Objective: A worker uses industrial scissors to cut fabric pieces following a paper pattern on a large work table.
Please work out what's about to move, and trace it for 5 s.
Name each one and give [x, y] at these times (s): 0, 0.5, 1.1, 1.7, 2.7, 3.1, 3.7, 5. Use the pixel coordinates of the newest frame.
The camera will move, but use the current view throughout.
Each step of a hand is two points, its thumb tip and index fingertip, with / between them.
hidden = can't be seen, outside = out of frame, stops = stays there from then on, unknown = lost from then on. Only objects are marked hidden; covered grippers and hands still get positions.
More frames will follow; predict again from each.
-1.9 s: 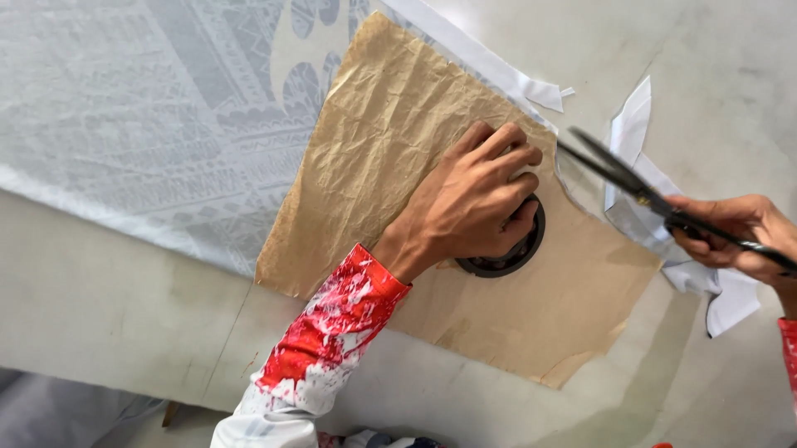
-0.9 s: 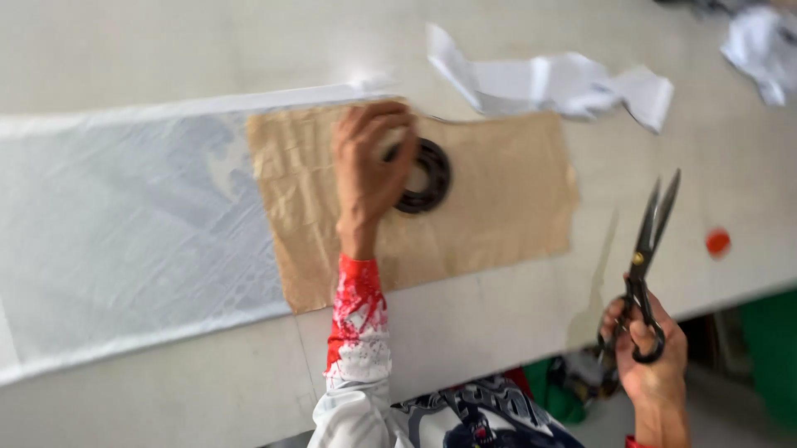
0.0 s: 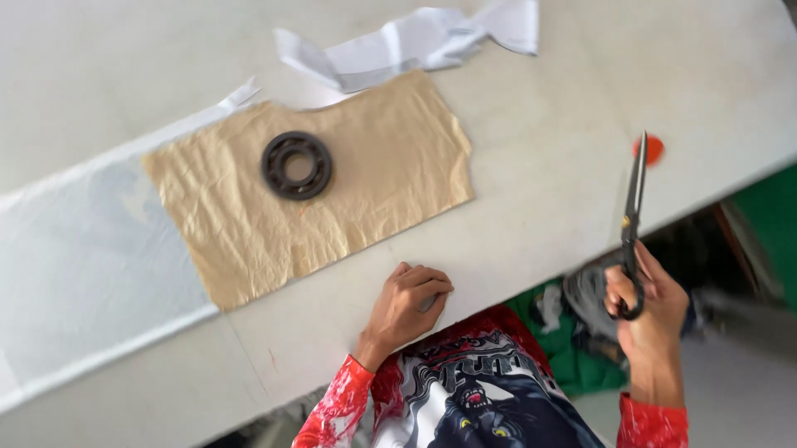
black tailor's scissors with brass pivot: [629, 225] [596, 129] [684, 104] [715, 117] [732, 128] [732, 128] hidden hidden
brown wooden drawer: hidden hidden hidden [683, 221] [731, 219] [748, 263] [768, 299] [768, 299]
left hand: [447, 289]/[451, 293] [419, 265]/[422, 262] [399, 263]/[404, 258] [430, 271]/[428, 264] [427, 276]/[423, 277] [429, 279]/[422, 281] [430, 286]/[423, 289] [438, 283]/[430, 290]
right hand: [607, 270]/[628, 239] [596, 178]/[606, 137] [648, 167]/[678, 125] [685, 125]/[713, 120] [700, 205]/[676, 215] [720, 258]/[698, 258] [611, 235]/[618, 226] [635, 253]/[649, 262]

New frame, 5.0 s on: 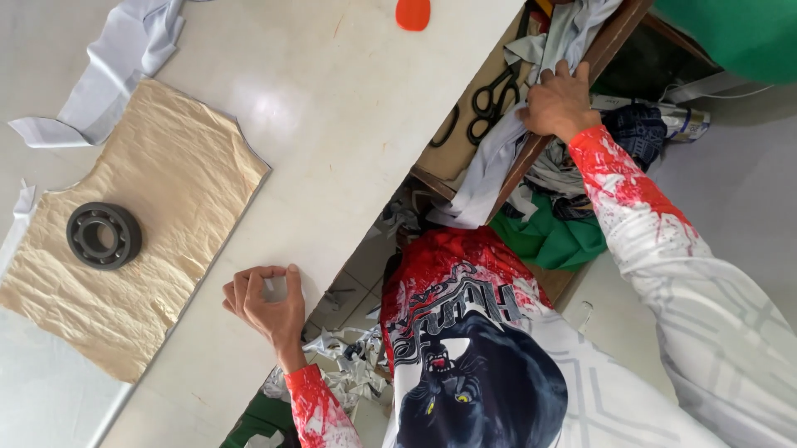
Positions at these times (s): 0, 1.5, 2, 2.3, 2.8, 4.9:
black tailor's scissors with brass pivot: [501, 87] [489, 92] [508, 91] [568, 82] [470, 206] [535, 74]
brown wooden drawer: [542, 131] [542, 131] [542, 131] [542, 131] [542, 131] [549, 97]
left hand: [289, 267]/[283, 277] [289, 266]/[284, 277] [292, 262]/[284, 276] [282, 267]/[278, 271] [464, 210]/[463, 166] [525, 121]/[532, 85]
right hand: [514, 113]/[538, 111] [504, 143]/[511, 133] [504, 102]/[506, 98] [597, 70]/[613, 57] [549, 187]/[536, 192] [605, 145]/[566, 70]

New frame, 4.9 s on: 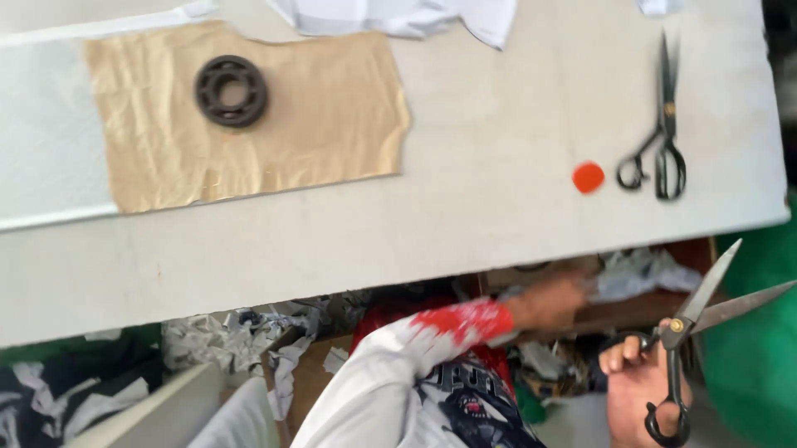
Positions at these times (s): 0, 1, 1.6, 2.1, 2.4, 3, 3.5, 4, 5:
black tailor's scissors with brass pivot: [676, 330] [459, 83] [330, 13] [332, 15] [319, 18] [303, 13] [305, 15] [288, 16] [277, 12]
left hand: [576, 305]/[602, 289] [246, 283]/[245, 272] [109, 312]/[110, 313] [117, 310]/[129, 324] [118, 313]/[129, 333] [115, 308]/[130, 332] stops
right hand: [666, 406]/[663, 323] [505, 122]/[471, 101] [366, 24]/[352, 16] outside/[345, 6] [355, 20]/[330, 4] [339, 28]/[310, 1] [341, 29]/[307, 7] [322, 36]/[288, 5] [302, 18]/[289, 2]

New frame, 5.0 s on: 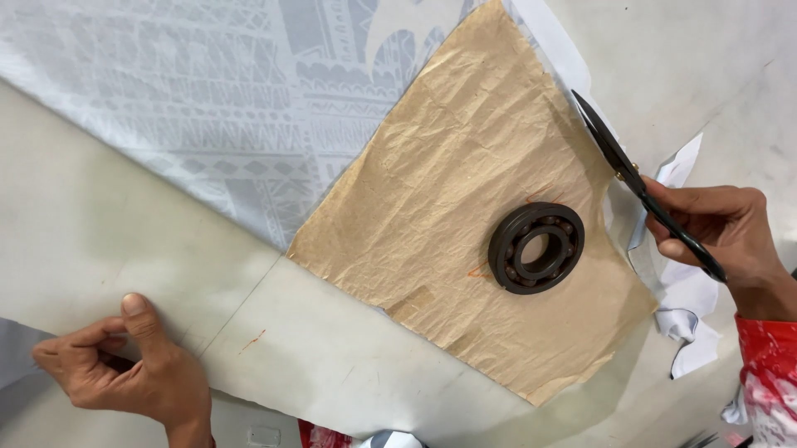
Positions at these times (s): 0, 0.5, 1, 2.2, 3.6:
black tailor's scissors with brass pivot: [629, 174] [618, 156] [609, 132] [575, 92] [530, 21]
left hand: [126, 293]/[129, 335] [134, 294]/[131, 336] [139, 295]/[142, 330] [140, 300]/[142, 330] [164, 288]/[160, 321]
right hand: [655, 250]/[647, 181] [636, 229]/[636, 159] [626, 207]/[626, 140] [600, 175]/[598, 99] [558, 115]/[559, 32]

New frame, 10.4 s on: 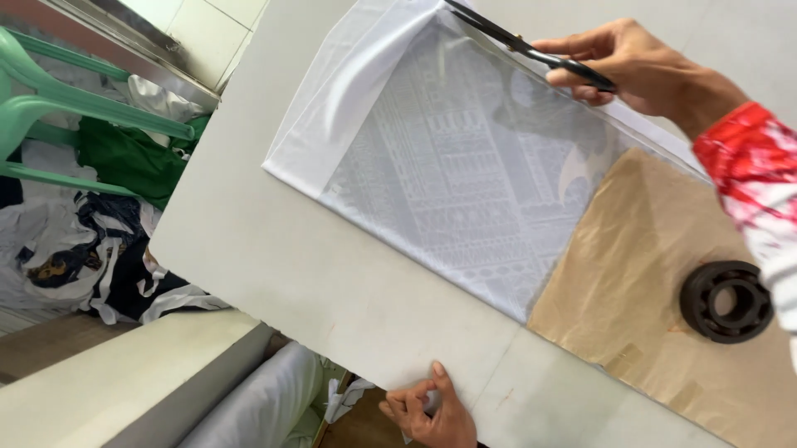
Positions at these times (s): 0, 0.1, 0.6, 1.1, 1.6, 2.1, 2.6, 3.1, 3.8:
black tailor's scissors with brass pivot: [521, 46] [513, 38] [555, 253] [458, 341] [379, 331] [295, 301] [309, 244] [313, 236] [334, 210]
left hand: [433, 366]/[438, 391] [434, 360]/[437, 381] [392, 52]/[401, 32] [338, 20]/outside [326, 151]/[343, 46] [291, 158]/[327, 62] [300, 164]/[328, 68] stops
right hand: [550, 79]/[530, 46] [549, 66]/[528, 41] [561, 306]/[562, 248] [447, 403]/[466, 347] [349, 382]/[382, 345] [250, 342]/[285, 316] [264, 282]/[307, 263] [270, 278]/[309, 254] [293, 246]/[334, 223]

